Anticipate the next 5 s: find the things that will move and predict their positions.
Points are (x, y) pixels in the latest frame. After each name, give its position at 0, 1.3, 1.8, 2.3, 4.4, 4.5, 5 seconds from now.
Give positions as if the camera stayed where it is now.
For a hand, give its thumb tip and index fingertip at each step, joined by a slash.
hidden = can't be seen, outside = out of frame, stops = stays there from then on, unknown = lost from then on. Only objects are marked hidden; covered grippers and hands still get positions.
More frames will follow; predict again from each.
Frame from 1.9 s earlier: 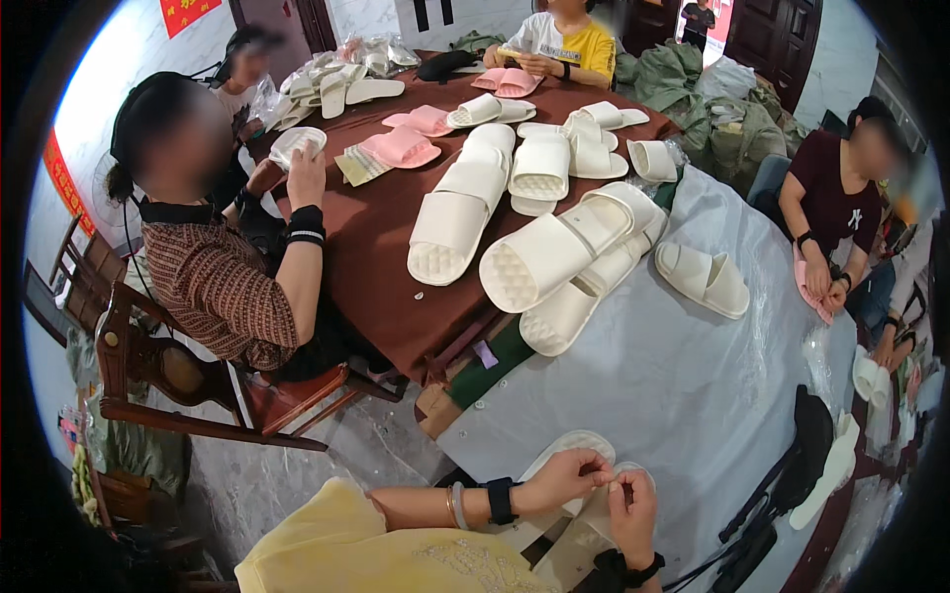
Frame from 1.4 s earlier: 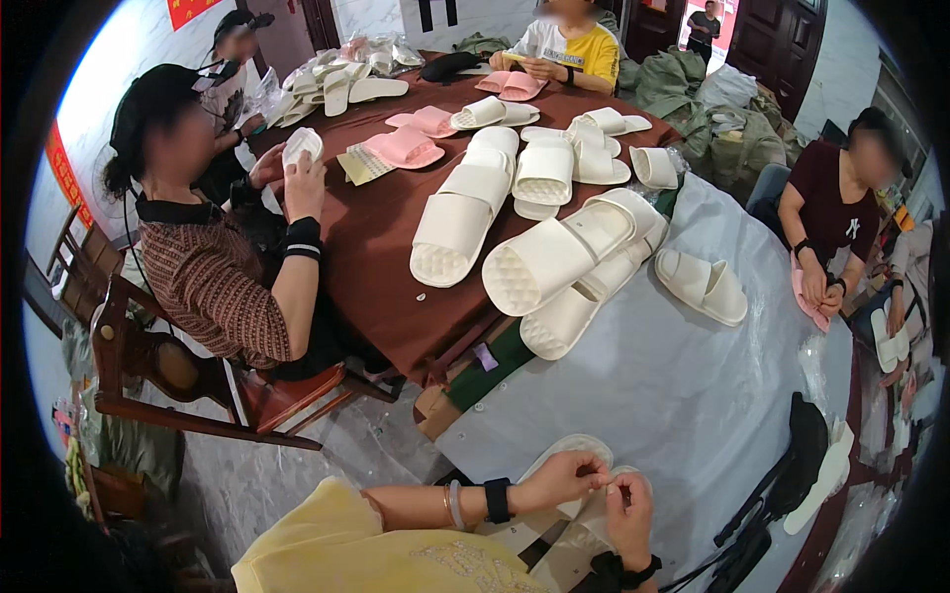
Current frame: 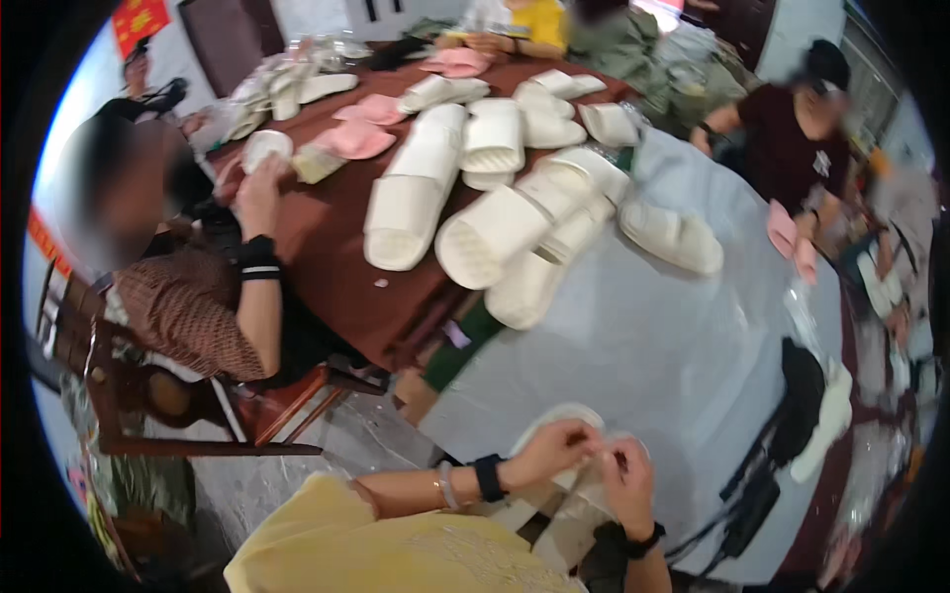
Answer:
left hand: (593, 445)/(594, 444) (595, 441)/(592, 438) (594, 441)/(589, 440) (593, 437)/(588, 439) (592, 435)/(593, 434) (589, 432)/(590, 433) (590, 417)/(595, 420)
right hand: (608, 455)/(612, 453) (608, 450)/(610, 450) (604, 450)/(610, 444) (601, 449)/(604, 447) (604, 437)/(609, 429) stops

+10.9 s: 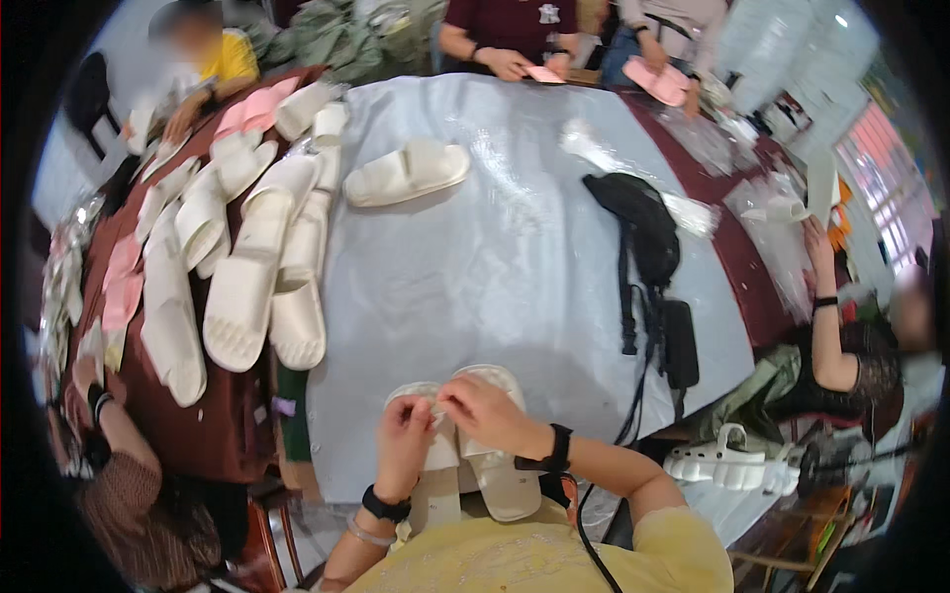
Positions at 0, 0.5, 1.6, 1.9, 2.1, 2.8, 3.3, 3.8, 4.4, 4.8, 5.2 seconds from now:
left hand: (427, 402)/(431, 407) (418, 401)/(418, 409) (434, 397)/(435, 414) (429, 397)/(429, 417) (417, 393)/(417, 405) (420, 396)/(424, 414) (420, 394)/(422, 401) (429, 398)/(429, 399) (430, 399)/(430, 398) (432, 405)/(431, 406) (406, 403)/(414, 405)
right hand: (449, 402)/(449, 394) (444, 404)/(446, 400) (446, 399)/(448, 394) (446, 398)/(449, 394) (443, 397)/(446, 393) (444, 396)/(447, 392) (453, 398)/(452, 392) (460, 398)/(459, 391) (455, 403)/(455, 397) (454, 402)/(453, 396) (478, 401)/(477, 395)

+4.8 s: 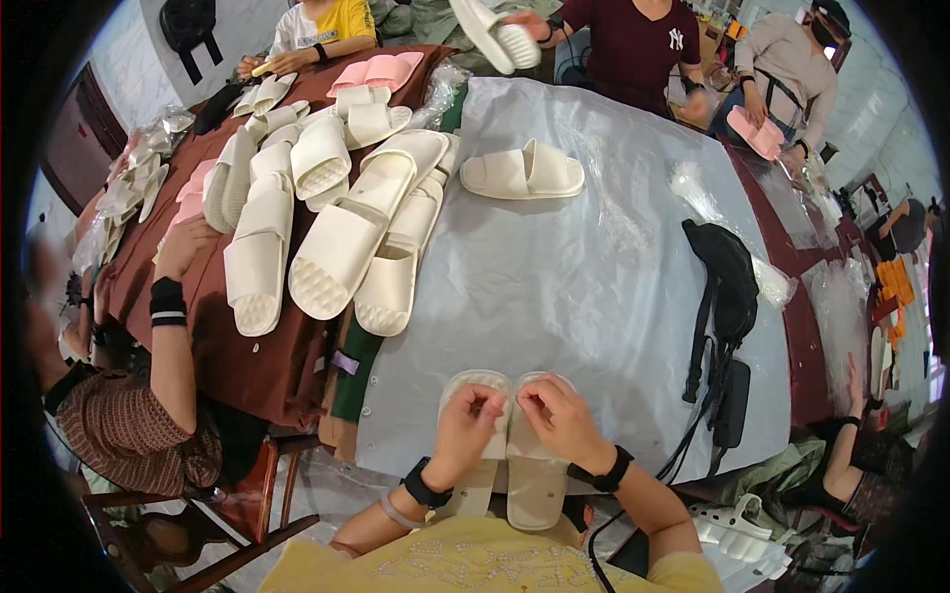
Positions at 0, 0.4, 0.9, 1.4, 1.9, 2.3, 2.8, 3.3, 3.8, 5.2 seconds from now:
pair of white slippers: (506, 452) (517, 448) (808, 272) (802, 315) (811, 325) stops
white slipper: (343, 243) (343, 243) (343, 243) (343, 243) (338, 225) (514, 386) (607, 359) (599, 357) stops
white slipper: (411, 157) (411, 157) (411, 157) (411, 157) (411, 157) (411, 157) (411, 157) (393, 171) (499, 370) (531, 382)
left hand: (501, 398)/(498, 399) (481, 390)/(487, 394) (435, 362)/(442, 362) (375, 300)/(329, 251) (333, 286)/(298, 247) (478, 423)/(499, 365) (369, 252)/(353, 219) (363, 229)/(354, 214) (475, 476)/(495, 452) (491, 354)/(517, 357)
right hand: (524, 401)/(526, 395) (554, 405)/(554, 400) (879, 312)/(875, 304) (797, 294)/(800, 277) (645, 347)/(643, 315) (583, 447)/(586, 400) (610, 395)/(609, 379) (599, 348)/(592, 337) (603, 256)/(595, 251) (604, 551)/(587, 550)

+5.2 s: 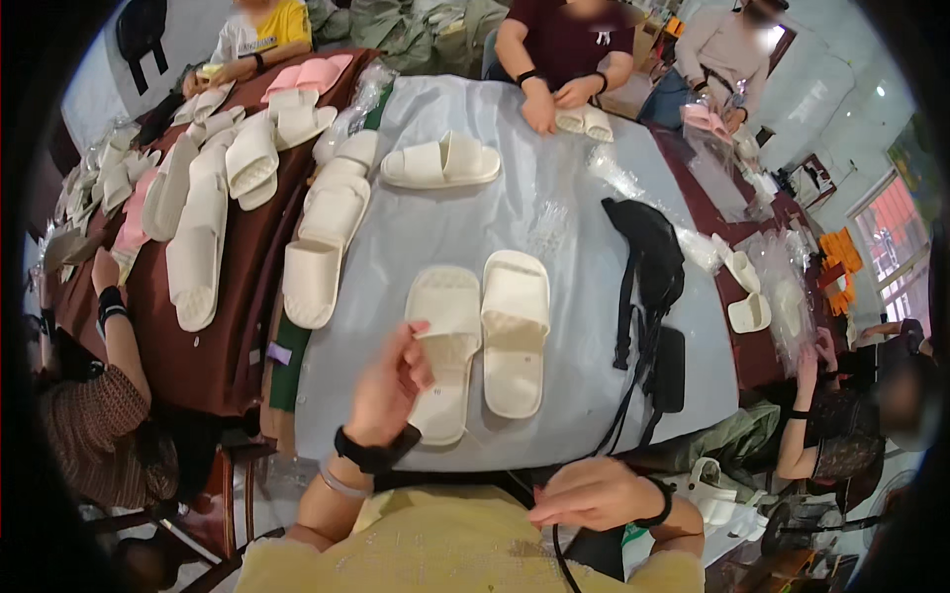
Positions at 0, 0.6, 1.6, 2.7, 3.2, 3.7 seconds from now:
thin clear plastic tie: hidden (519, 391) (480, 409) (476, 352) (499, 329) hidden
left hand: (408, 330)/(433, 331) (430, 397)/(452, 404) (472, 406)/(479, 406) (442, 360)/(450, 366) (491, 251)/(493, 251) (515, 270)/(484, 266)
right hand: (545, 518)/(525, 517) (557, 386)/(547, 367) (484, 419)/(481, 375) (510, 330)/(502, 337) (516, 325)/(506, 326) (503, 320)/(497, 322)

